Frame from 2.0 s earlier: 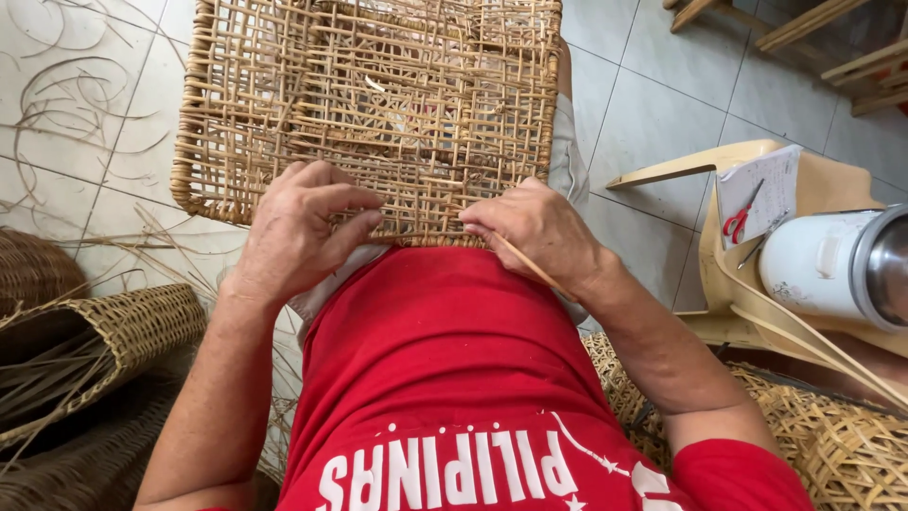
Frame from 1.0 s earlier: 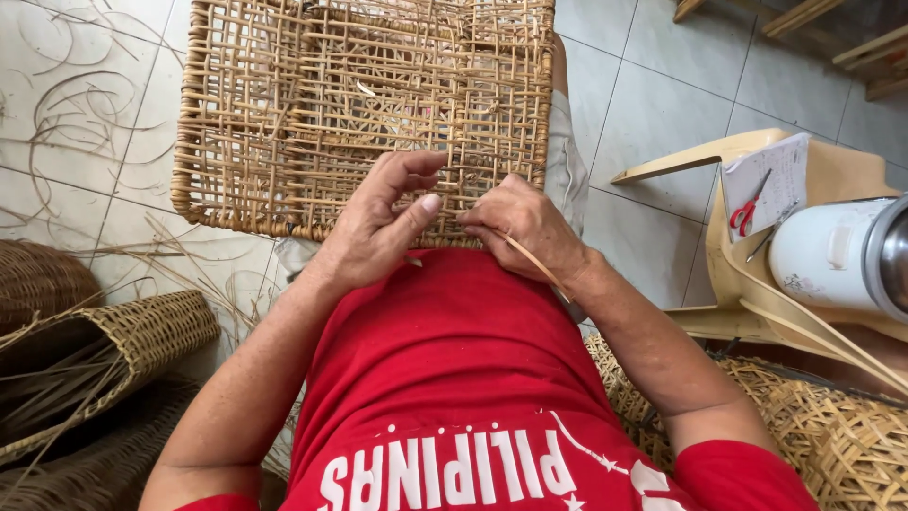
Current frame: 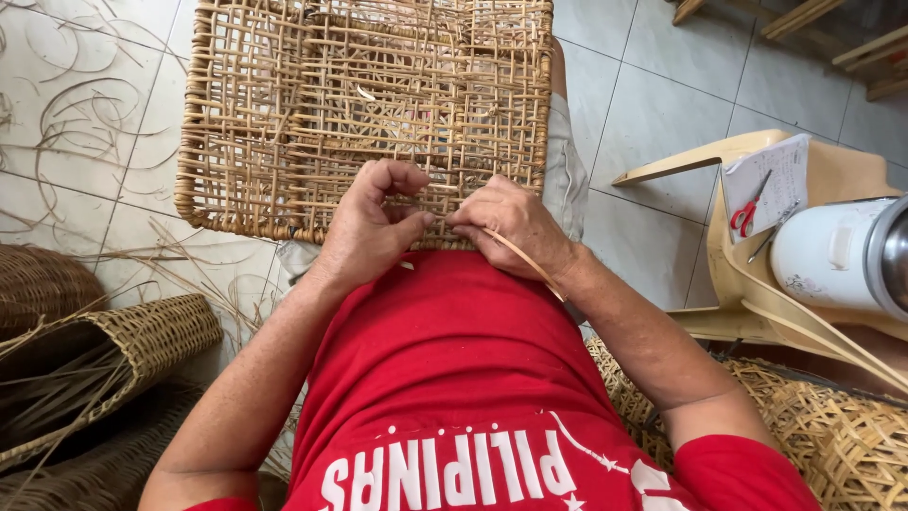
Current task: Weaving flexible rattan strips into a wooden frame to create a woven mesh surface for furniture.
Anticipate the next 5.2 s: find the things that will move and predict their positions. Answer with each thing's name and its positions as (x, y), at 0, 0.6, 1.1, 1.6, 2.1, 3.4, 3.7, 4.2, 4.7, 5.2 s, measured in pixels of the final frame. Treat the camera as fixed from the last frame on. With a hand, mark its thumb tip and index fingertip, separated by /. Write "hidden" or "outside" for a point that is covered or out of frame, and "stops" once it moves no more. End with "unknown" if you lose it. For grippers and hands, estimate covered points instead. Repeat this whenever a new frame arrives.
rectangular woven rattan frame: (370, 104) (369, 103) (369, 107) (360, 108) (366, 107) (391, 107) (400, 117) (403, 121) (393, 117) (394, 122)
thin flexible rattan strip: (511, 247) (502, 243) (409, 190) (286, 189) (220, 213) (236, 215) stops
left hand: (429, 218)/(423, 181) (408, 216)/(398, 199) (332, 185)/(319, 185) (122, 173)/(113, 147) (354, 212)/(338, 192) (362, 202)/(327, 220) (363, 201)/(331, 216) (366, 201)/(335, 214) stops
right hand: (452, 226)/(452, 226) (448, 224)/(444, 224) (467, 224)/(444, 200) (518, 177)/(505, 161) (468, 211)/(481, 200) (547, 157)/(567, 121) (539, 191)/(571, 137) (500, 239)/(519, 176) (512, 221)/(559, 152) (528, 206)/(552, 149)

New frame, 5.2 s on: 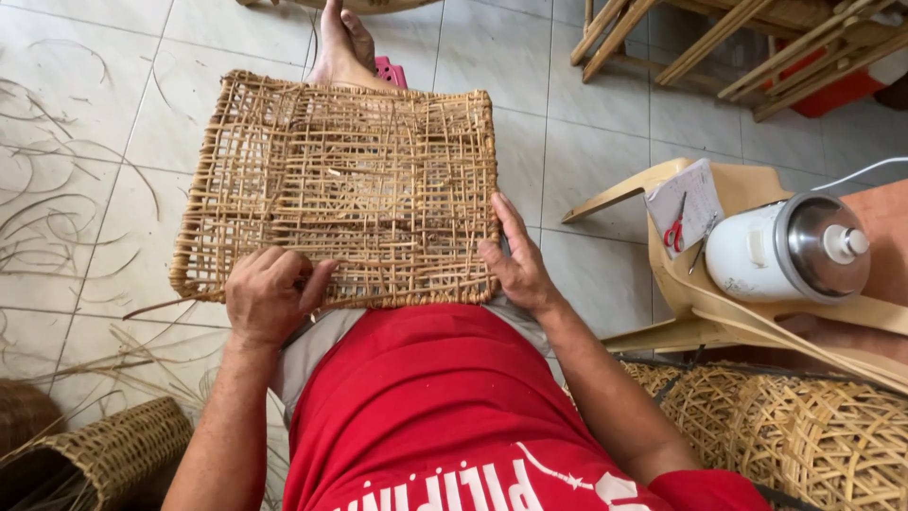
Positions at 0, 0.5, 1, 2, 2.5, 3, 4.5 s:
left hand: (328, 259)/(302, 275) (327, 257)/(300, 273) (327, 258)/(302, 272) (326, 259)/(302, 275) (328, 261)/(303, 277) (328, 261)/(303, 277) (370, 259)/(346, 212)
right hand: (478, 245)/(492, 193) (478, 247)/(488, 195) (470, 269)/(476, 200) (456, 257)/(476, 196) (441, 247)/(464, 186) (445, 245)/(473, 179) (400, 247)/(415, 179)

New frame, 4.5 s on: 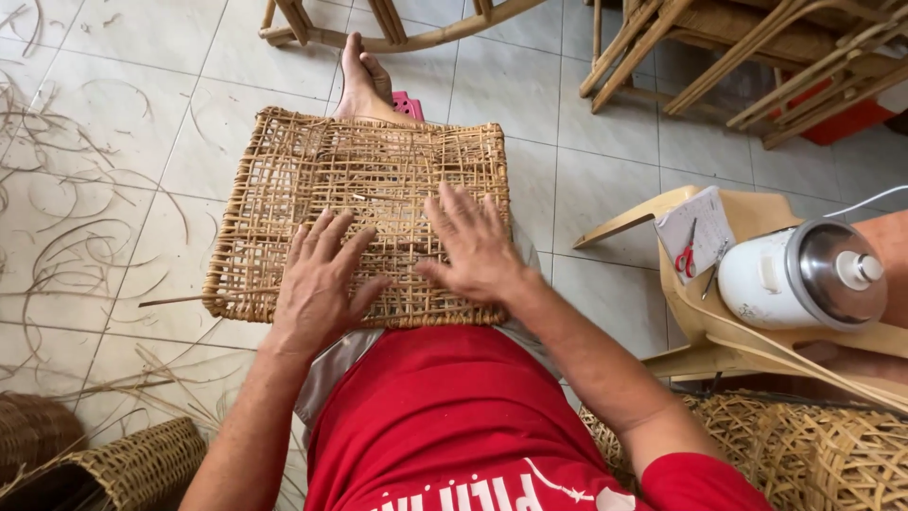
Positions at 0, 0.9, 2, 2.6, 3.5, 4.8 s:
thin flexible rattan strip: (238, 295) (238, 295) (320, 281) (298, 285) (445, 308) (441, 308)
left hand: (389, 276)/(368, 231) (391, 284)/(365, 226) (244, 276)/(222, 273) (222, 284)/(220, 276) (375, 274)/(370, 269) (379, 299)/(373, 285)
right hand: (418, 265)/(433, 201) (455, 222)/(458, 183) (427, 237)/(401, 215) (377, 273)/(342, 267) (406, 269)/(424, 282) (399, 283)/(416, 288)

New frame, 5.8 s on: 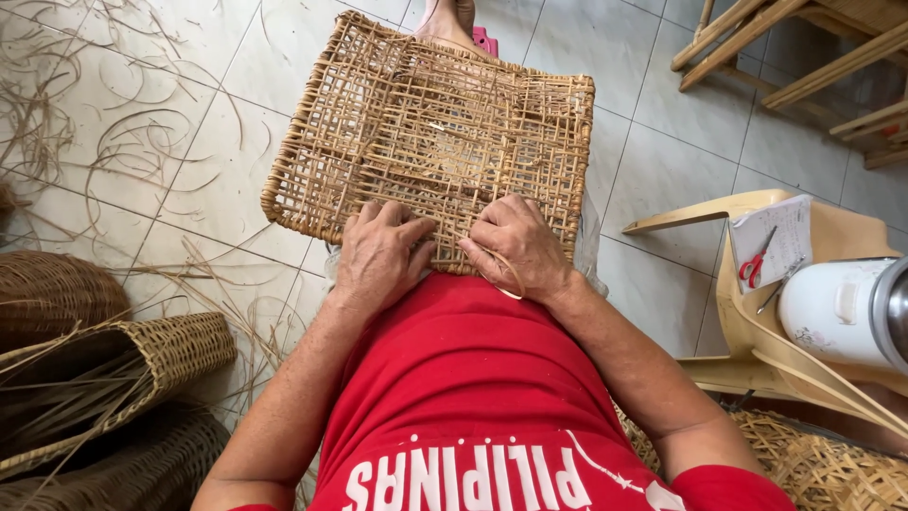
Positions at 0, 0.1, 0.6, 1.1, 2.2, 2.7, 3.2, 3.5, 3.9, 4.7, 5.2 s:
thin flexible rattan strip: (501, 264) (502, 265) (497, 263) (463, 231) (315, 194) (293, 201) (365, 202) (375, 208) (380, 210) (359, 197) (352, 182)
left hand: (431, 247)/(429, 230) (432, 248)/(430, 229) (441, 231)/(430, 233) (364, 203)/(355, 206) (201, 172)/(208, 184) (191, 175)/(189, 192) (317, 190)/(307, 201) (327, 200)/(321, 200) (341, 219)/(326, 206) stops
right hand: (463, 241)/(485, 248) (462, 241)/(482, 247) (458, 239)/(475, 241) (477, 230)/(468, 233) (449, 239)/(456, 214) (353, 219)/(322, 189) (388, 208)/(380, 200) (402, 207)/(399, 209) (408, 209)/(416, 212) (386, 181)/(411, 190) (382, 168)/(391, 175)

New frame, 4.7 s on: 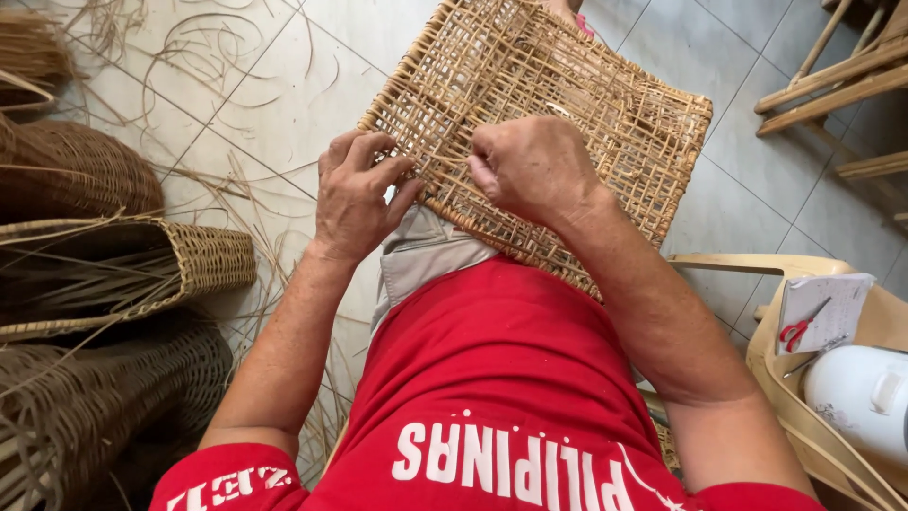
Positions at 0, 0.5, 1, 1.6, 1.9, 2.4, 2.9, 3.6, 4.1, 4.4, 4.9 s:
thin flexible rattan strip: (447, 159) (452, 142) (444, 132) (456, 146) (455, 148) (442, 148) (444, 151) (435, 146) (449, 150) stops
left hand: (421, 177)/(410, 164) (417, 180)/(411, 163) (426, 176)/(428, 158) (425, 177)/(425, 163) (423, 178)/(423, 163) (421, 174)/(422, 159) (415, 177)/(427, 153) (413, 178)/(424, 150) (415, 178)/(430, 148) (417, 180)/(427, 142) (417, 177)/(434, 146)
right hand: (480, 151)/(501, 167) (486, 136)/(492, 145) (476, 128)/(480, 138) (487, 134)/(496, 147) (490, 138)/(501, 150) (470, 149)/(489, 157) (462, 153)/(481, 152) (452, 138)/(462, 151) (468, 152)/(483, 164) (469, 148)/(486, 162) (466, 156)/(483, 165)

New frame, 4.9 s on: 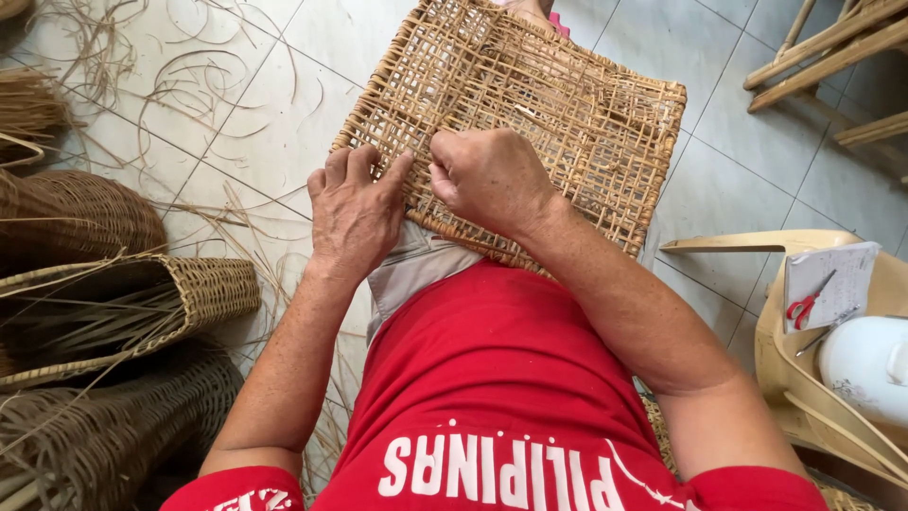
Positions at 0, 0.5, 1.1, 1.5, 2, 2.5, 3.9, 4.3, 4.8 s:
left hand: (395, 190)/(407, 158) (395, 190)/(406, 159) (393, 191)/(402, 160) (393, 197)/(399, 162) (378, 174)/(385, 155) (392, 183)/(387, 163) (380, 194)/(381, 169) (381, 175)/(375, 138) (393, 182)/(384, 162)
right hand: (438, 165)/(455, 172) (445, 162)/(461, 170) (425, 161)/(441, 170) (440, 173)/(453, 183) (454, 182)/(468, 186) stops

